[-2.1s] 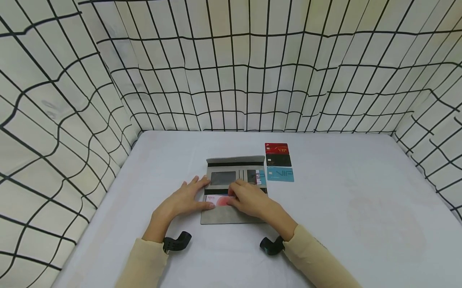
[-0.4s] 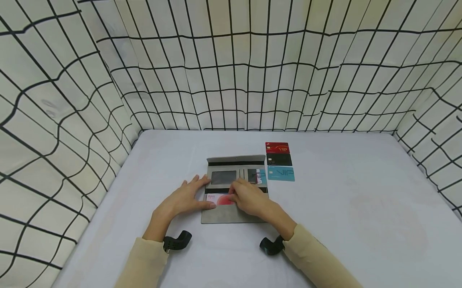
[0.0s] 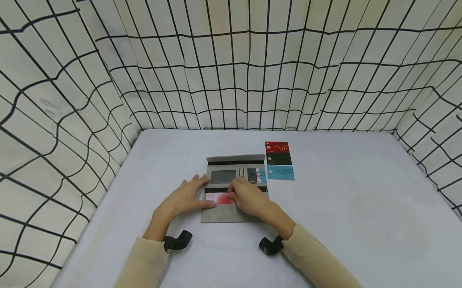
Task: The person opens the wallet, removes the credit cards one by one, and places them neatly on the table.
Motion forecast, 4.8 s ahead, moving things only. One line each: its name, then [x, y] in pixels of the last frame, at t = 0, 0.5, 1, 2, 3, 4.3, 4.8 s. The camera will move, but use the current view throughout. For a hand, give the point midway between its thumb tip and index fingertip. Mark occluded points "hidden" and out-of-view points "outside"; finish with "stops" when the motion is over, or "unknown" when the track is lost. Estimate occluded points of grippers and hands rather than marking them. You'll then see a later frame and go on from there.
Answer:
white and pink card with red circle: [220, 198] [220, 198] [220, 198] [221, 196] [239, 175] [276, 172] [282, 184]
right hand: [219, 195] [220, 195] [220, 194] [221, 192] [239, 171] [278, 167] [284, 177]

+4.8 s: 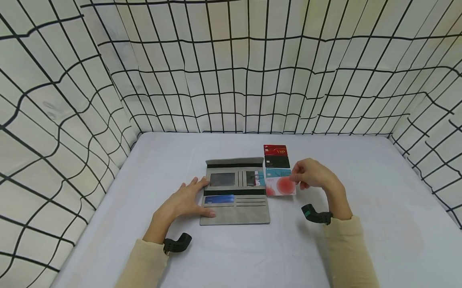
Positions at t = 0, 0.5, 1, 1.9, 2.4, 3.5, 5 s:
right hand: [282, 179] [282, 184] [281, 183] [282, 181] [279, 174] [280, 169] [273, 172]

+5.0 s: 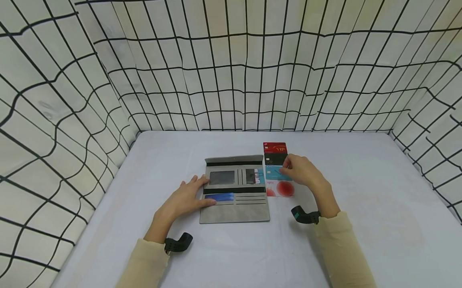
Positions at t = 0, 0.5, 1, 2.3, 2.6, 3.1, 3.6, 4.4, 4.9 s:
right hand: [273, 170] [261, 173] [239, 183] [222, 197] stops

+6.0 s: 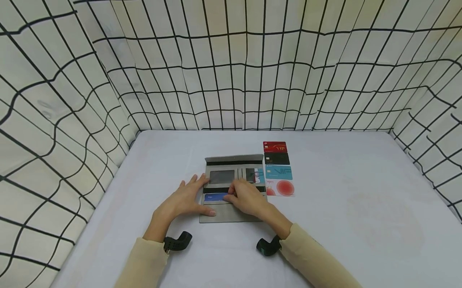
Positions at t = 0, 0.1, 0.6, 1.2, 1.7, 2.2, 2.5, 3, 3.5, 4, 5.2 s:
dark blue VIP card: [218, 197] [218, 197] [218, 196] [219, 194] [219, 195] [218, 195] [218, 195] [218, 194] [220, 189] [221, 189] [243, 167]
right hand: [218, 197] [218, 196] [218, 196] [219, 192] [218, 193] [218, 193] [218, 192] [219, 190] [221, 185] [219, 185] [242, 166]

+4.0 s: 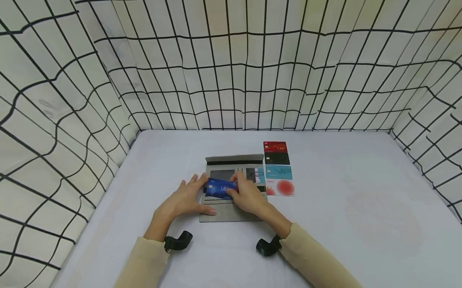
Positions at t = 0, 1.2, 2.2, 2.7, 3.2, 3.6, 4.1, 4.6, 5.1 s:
dark blue VIP card: [222, 189] [242, 167] [270, 176] [282, 189] [283, 204] stops
right hand: [219, 185] [242, 166] [272, 175] [282, 186] [281, 197] [280, 198] stops

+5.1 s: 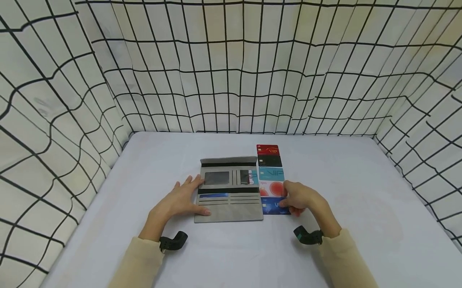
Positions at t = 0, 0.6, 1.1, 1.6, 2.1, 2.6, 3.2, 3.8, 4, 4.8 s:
right hand: [271, 201] [245, 196] [225, 196] [217, 197] [216, 196] [214, 196] stops

